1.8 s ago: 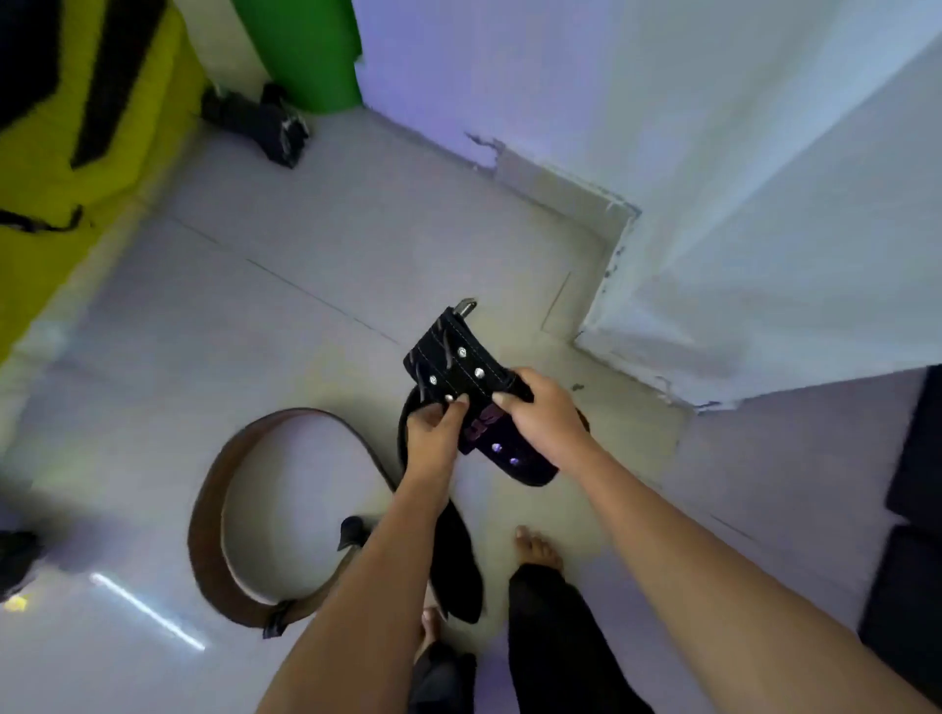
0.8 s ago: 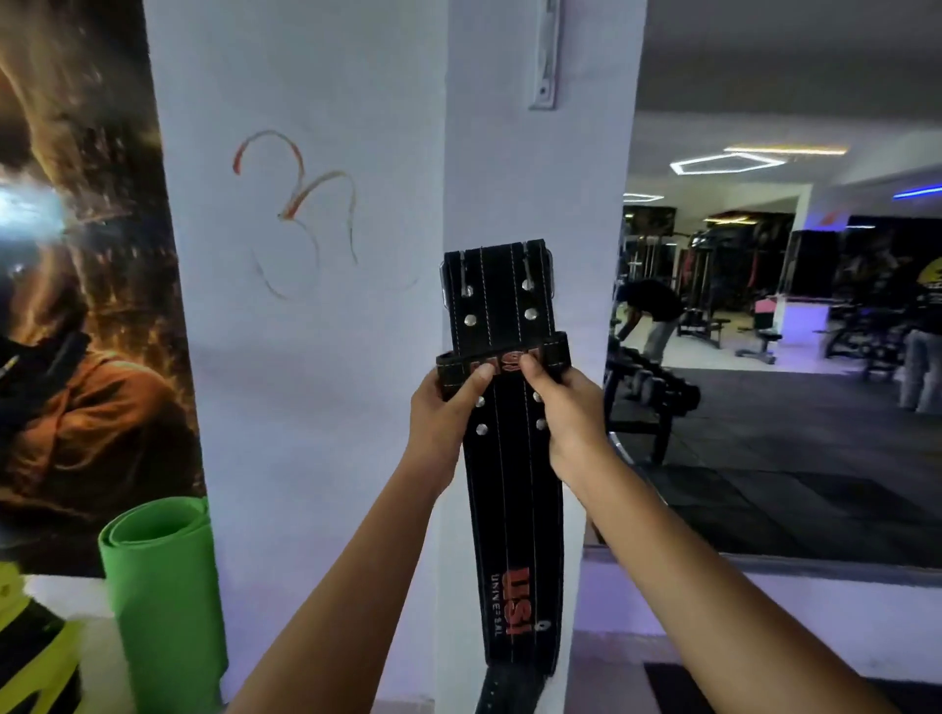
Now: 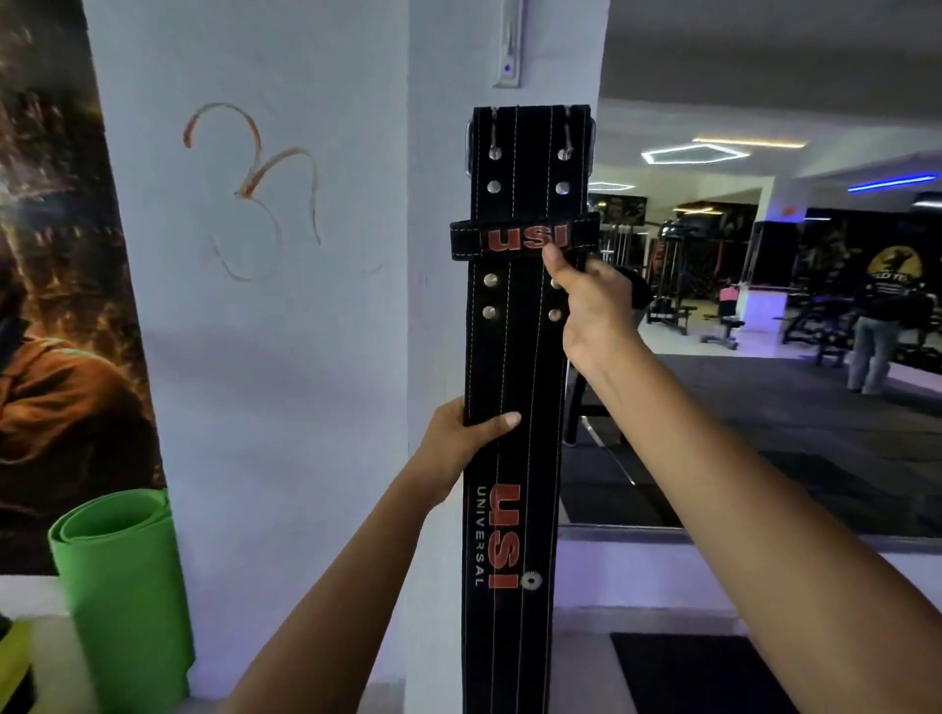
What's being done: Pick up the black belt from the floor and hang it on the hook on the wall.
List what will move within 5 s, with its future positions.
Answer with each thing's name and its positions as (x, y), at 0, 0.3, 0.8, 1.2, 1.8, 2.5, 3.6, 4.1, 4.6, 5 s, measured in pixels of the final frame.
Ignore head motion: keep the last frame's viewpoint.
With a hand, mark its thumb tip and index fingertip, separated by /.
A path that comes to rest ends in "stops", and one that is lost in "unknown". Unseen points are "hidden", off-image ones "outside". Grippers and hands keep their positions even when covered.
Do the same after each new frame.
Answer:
black USI weightlifting belt: (515, 442) (518, 445) (520, 451) (526, 472) (524, 485) (525, 493) (519, 484) (523, 460) (530, 456) (533, 423)
left hand: (516, 423)/(515, 409) (512, 568)/(515, 552) (516, 557)/(516, 542) (523, 553)/(522, 543) (525, 508)/(523, 496) (521, 278)/(528, 289) (524, 280)/(529, 288) (524, 285)/(522, 281) (472, 186)/(507, 213) (476, 159)/(502, 153)
right hand: (539, 249)/(547, 259) (556, 257)/(564, 269) (561, 275)/(569, 286) (558, 288)/(566, 295) (559, 296)/(565, 303) (526, 557)/(533, 520) (542, 368)/(529, 386) (561, 236)/(564, 251) (563, 265)/(568, 252) (562, 216)/(566, 211)

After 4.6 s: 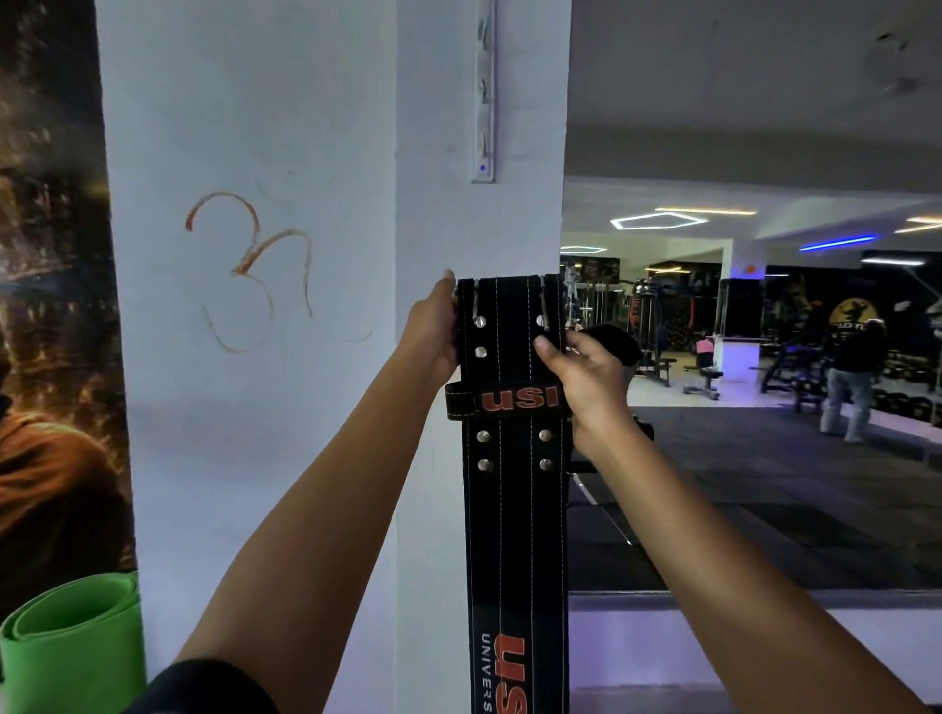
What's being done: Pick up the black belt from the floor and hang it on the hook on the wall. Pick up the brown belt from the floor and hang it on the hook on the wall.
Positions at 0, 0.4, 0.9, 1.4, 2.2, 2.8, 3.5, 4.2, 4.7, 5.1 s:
black USI weightlifting belt: (517, 523) (518, 490) (460, 429) (481, 330) (486, 315) (473, 334) (512, 702) stops
left hand: (454, 273)/(486, 295) (457, 252)/(479, 247) (417, 215)/(446, 227) (435, 153)/(459, 165) (447, 159)/(467, 174) (462, 199)/(447, 198) (418, 415)/(407, 403) outside outside outside
right hand: (538, 341)/(542, 328) (534, 300)/(537, 296) (532, 202)/(509, 232) (531, 142)/(521, 163) (526, 152)/(518, 173) (500, 206)/(517, 210) (454, 409)/(468, 388) outside outside outside

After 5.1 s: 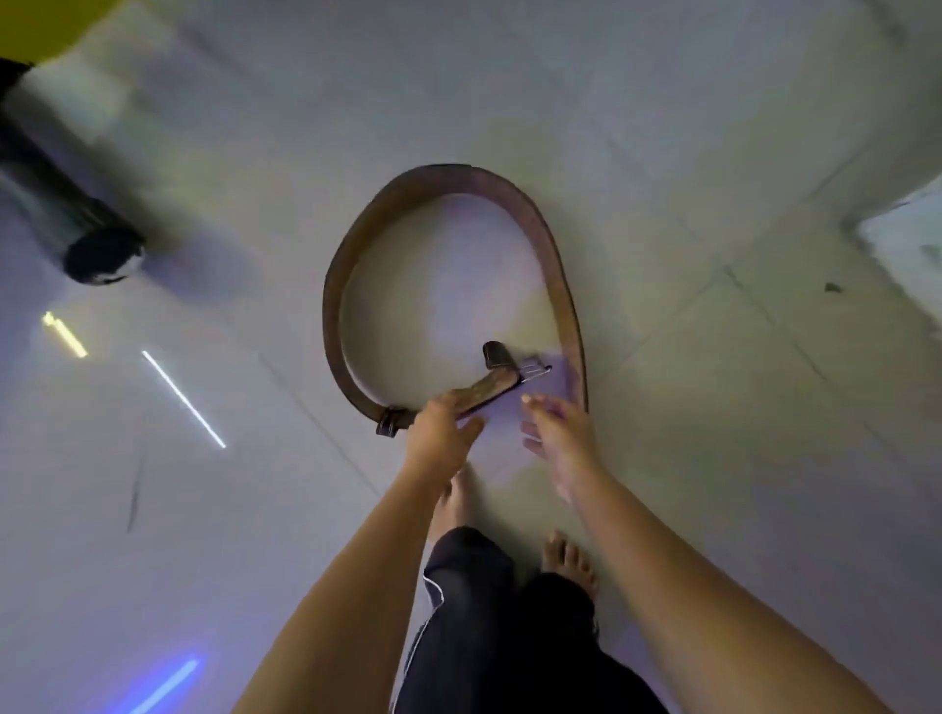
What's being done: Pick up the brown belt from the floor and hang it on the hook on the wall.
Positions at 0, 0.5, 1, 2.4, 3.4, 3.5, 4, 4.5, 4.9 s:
brown and black Rishi Fitness belt: (419, 184) (390, 191) outside hidden hidden hidden hidden hidden hidden
left hand: (485, 418)/(469, 397) (494, 399)/(501, 382) unknown
right hand: (519, 399)/(521, 408) (537, 375)/(537, 388) unknown

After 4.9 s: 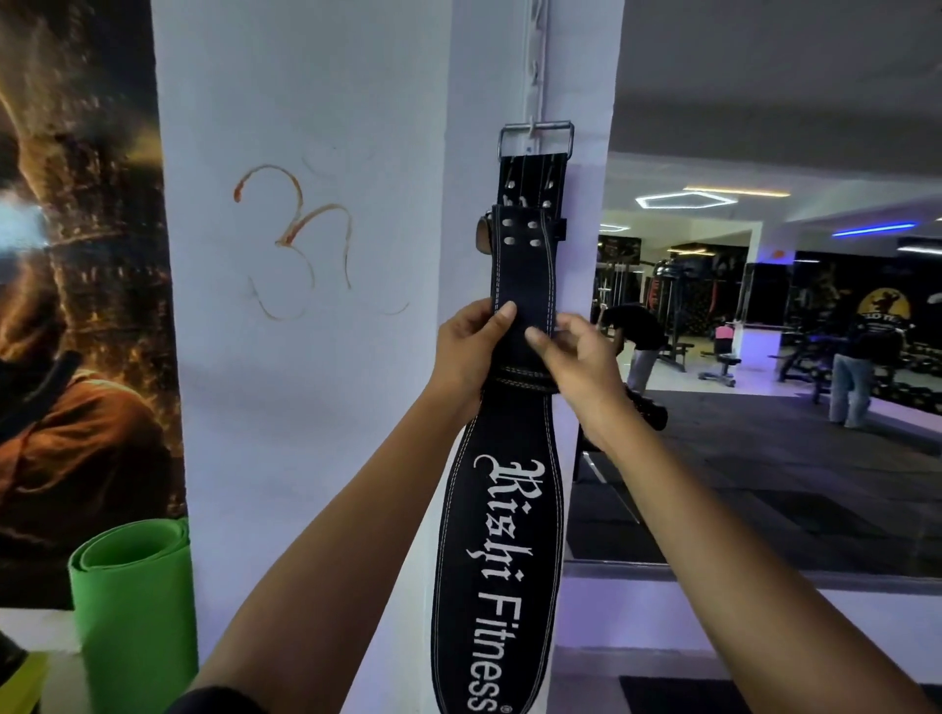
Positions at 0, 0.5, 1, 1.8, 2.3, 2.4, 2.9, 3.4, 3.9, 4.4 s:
brown and black Rishi Fitness belt: (509, 478) (505, 472) (504, 477) (510, 502) (510, 510) (509, 513) (539, 481) (539, 369) (524, 249) (536, 230)
left hand: (513, 309)/(525, 306) (511, 289)/(521, 288) (509, 285)/(518, 283) (512, 322)/(527, 316) (504, 302)/(494, 301) (501, 272)/(499, 289) (508, 265)/(519, 271) (514, 176)/(526, 188) (510, 61)/(521, 72) (513, 66)/(511, 79)
right hand: (529, 329)/(528, 315) (522, 507)/(517, 482) (514, 511)/(514, 483) (527, 346)/(514, 324) (528, 294)/(545, 282) (521, 306)/(548, 288) (548, 280)/(559, 262) (578, 176)/(560, 198) (565, 65)/(548, 88) (554, 67)/(556, 77)

